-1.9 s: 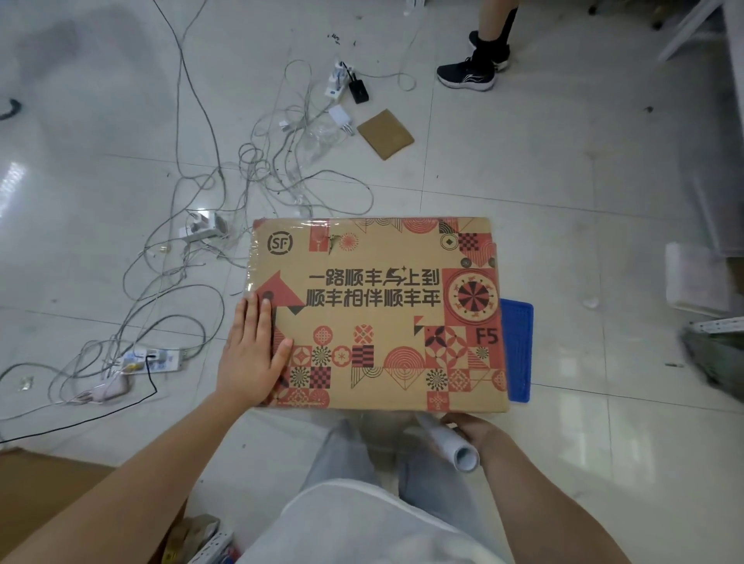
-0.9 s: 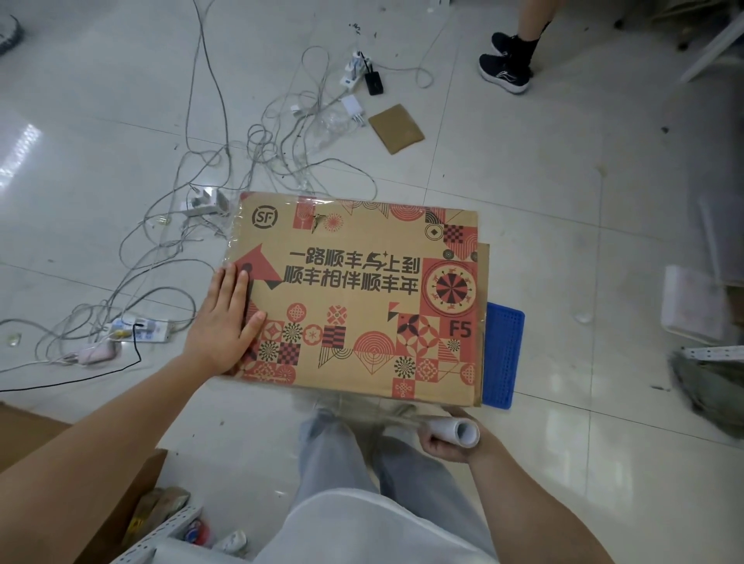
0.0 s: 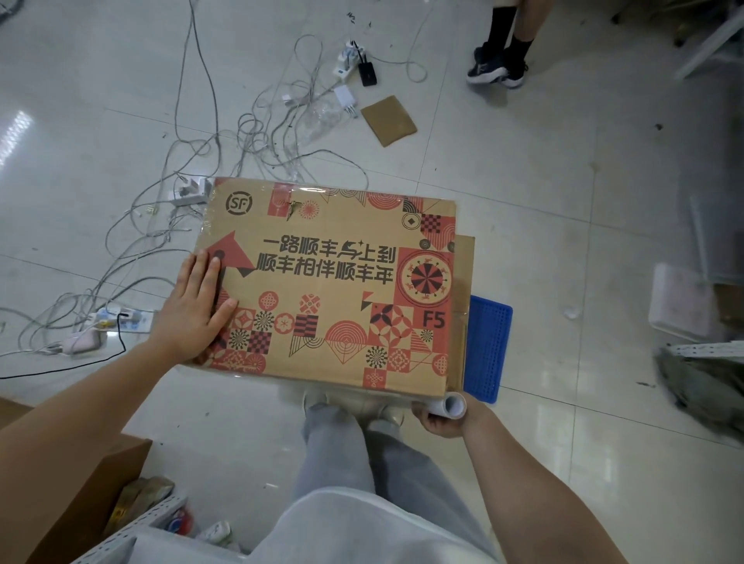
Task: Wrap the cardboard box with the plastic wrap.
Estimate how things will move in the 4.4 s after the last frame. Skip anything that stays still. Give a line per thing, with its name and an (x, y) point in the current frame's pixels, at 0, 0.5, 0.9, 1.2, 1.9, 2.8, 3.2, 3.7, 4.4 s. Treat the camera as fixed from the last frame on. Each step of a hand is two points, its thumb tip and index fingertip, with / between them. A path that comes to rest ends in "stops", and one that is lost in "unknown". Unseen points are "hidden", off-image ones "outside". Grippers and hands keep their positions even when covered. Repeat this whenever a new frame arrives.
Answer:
red-patterned SF cardboard box: (328, 285) (330, 283) (330, 285) (330, 286) (335, 285) (337, 286) (343, 289) (335, 292) (330, 292)
roll of plastic wrap: (444, 407) (455, 401) (458, 398) (460, 397) (453, 391) (455, 386) (461, 389) (464, 391) (473, 384)
right hand: (423, 405)/(421, 408) (431, 402)/(419, 393) unknown

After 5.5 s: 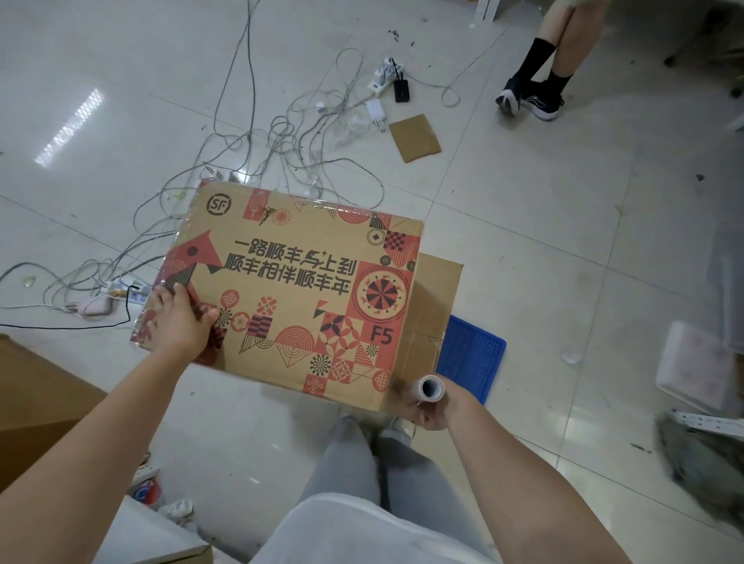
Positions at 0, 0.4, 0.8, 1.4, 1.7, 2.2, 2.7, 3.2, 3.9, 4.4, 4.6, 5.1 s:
red-patterned SF cardboard box: (286, 291) (290, 290) (293, 293) (287, 295) (291, 289) (295, 288) (298, 288) (298, 288) (288, 287) (291, 287) (294, 286) (312, 285)
roll of plastic wrap: (428, 391) (427, 376) (419, 353) (415, 351) (413, 349) (411, 345) (438, 363) (450, 362) (456, 362) (463, 350) (459, 350) (457, 355)
left hand: (213, 309)/(173, 284) (213, 309)/(173, 286) (213, 308)/(173, 284) (216, 314)/(194, 295) (374, 303)/(361, 283) (418, 357)/(416, 333) (435, 364)/(414, 336) (429, 367)/(415, 354) (428, 371)/(411, 353) (436, 363)/(421, 332) (431, 368)/(418, 338) (436, 370)/(408, 361)
right hand: (412, 392)/(414, 394) (412, 377)/(415, 379) (406, 358)/(402, 362) (403, 343)/(396, 355) (425, 361)/(416, 365) (411, 362)/(406, 339) (421, 371)/(424, 358) (433, 372)/(440, 358) (445, 367)/(450, 353) (448, 366)/(452, 342) (446, 369)/(441, 342) (450, 369)/(448, 357)

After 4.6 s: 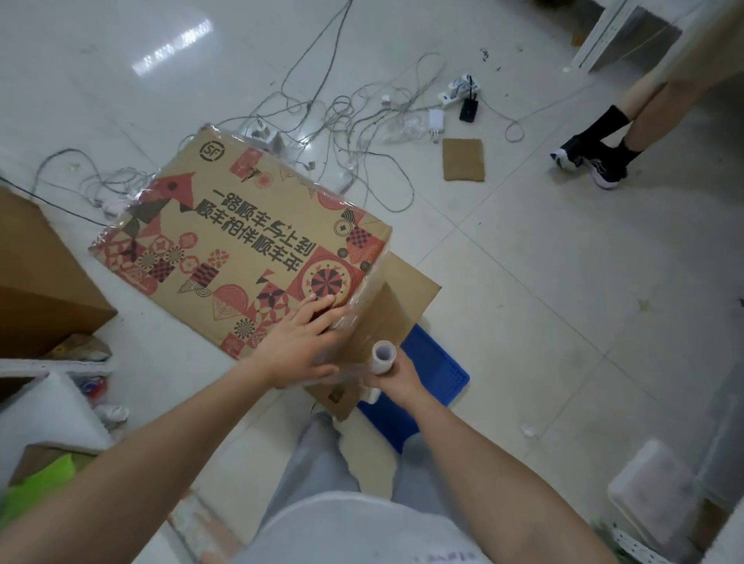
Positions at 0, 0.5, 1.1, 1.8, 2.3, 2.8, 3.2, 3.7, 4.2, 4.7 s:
roll of plastic wrap: (379, 367) (376, 372) (381, 362) (375, 363) (371, 373) (367, 379) (368, 387) (373, 389) (379, 389) (368, 393)
left hand: (337, 372)/(340, 339) (334, 375)/(313, 355) (347, 368)/(331, 375) (327, 378)/(323, 382) (347, 372)/(328, 379) (330, 365)/(326, 378) (331, 382)/(331, 392) (351, 413)/(369, 380) (337, 381)/(338, 358) (328, 374)/(333, 362)
right hand: (356, 380)/(368, 354) (361, 381)/(367, 370) (364, 370)/(370, 355) (372, 359)/(362, 339) (369, 368)/(360, 371) (347, 352)/(357, 359) (372, 332)/(380, 341) (365, 367)/(384, 348) (373, 371)/(381, 350) (377, 381)/(360, 378)

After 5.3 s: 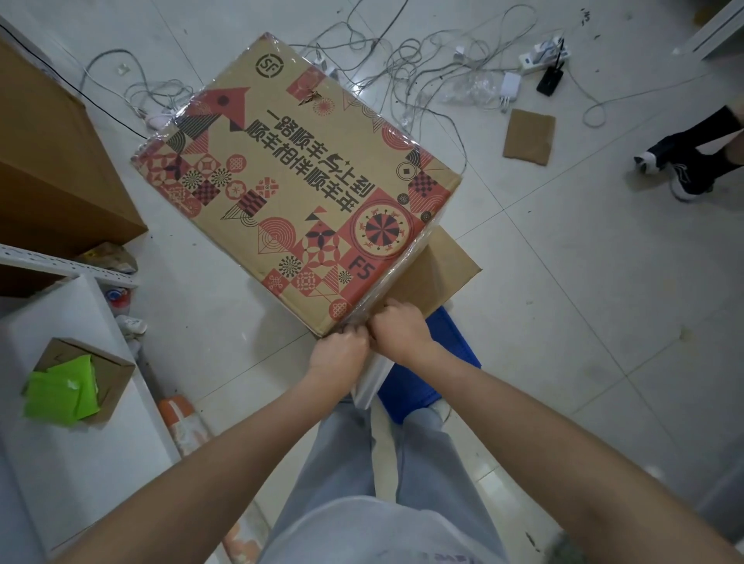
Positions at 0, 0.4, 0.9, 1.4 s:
roll of plastic wrap: (373, 376) (361, 385) (382, 380) (390, 379)
left hand: (349, 343)/(353, 331) (348, 339)/(354, 328) (353, 409)/(358, 369) (364, 347)/(357, 362)

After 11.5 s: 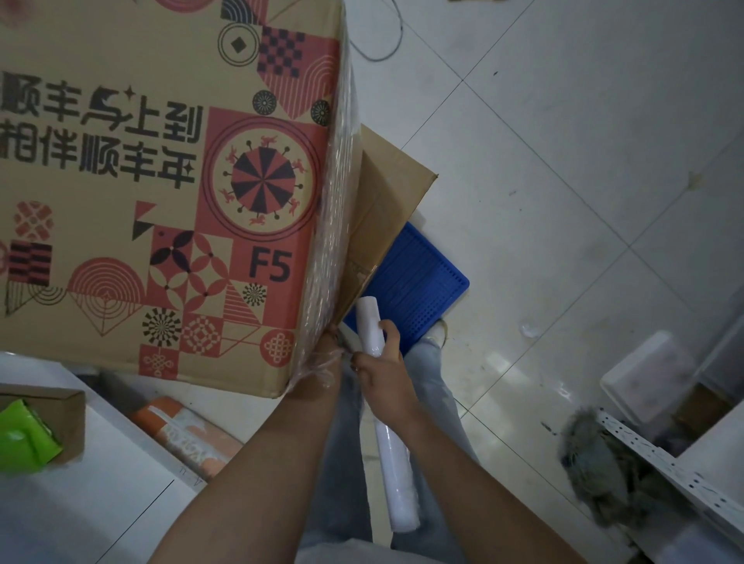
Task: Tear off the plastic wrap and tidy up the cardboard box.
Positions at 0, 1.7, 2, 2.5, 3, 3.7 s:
red-patterned SF cardboard box: hidden (80, 185) (64, 202) (22, 225) (32, 218) (101, 184)
roll of plastic wrap: (387, 413) (394, 247) (411, 234) (352, 352) (345, 351) (423, 248)
right hand: (349, 358)/(363, 317) (375, 151)/(346, 65) (340, 138)/(297, 78) (306, 260)/(246, 202) (275, 240)/(306, 173) (366, 149)/(306, 58)

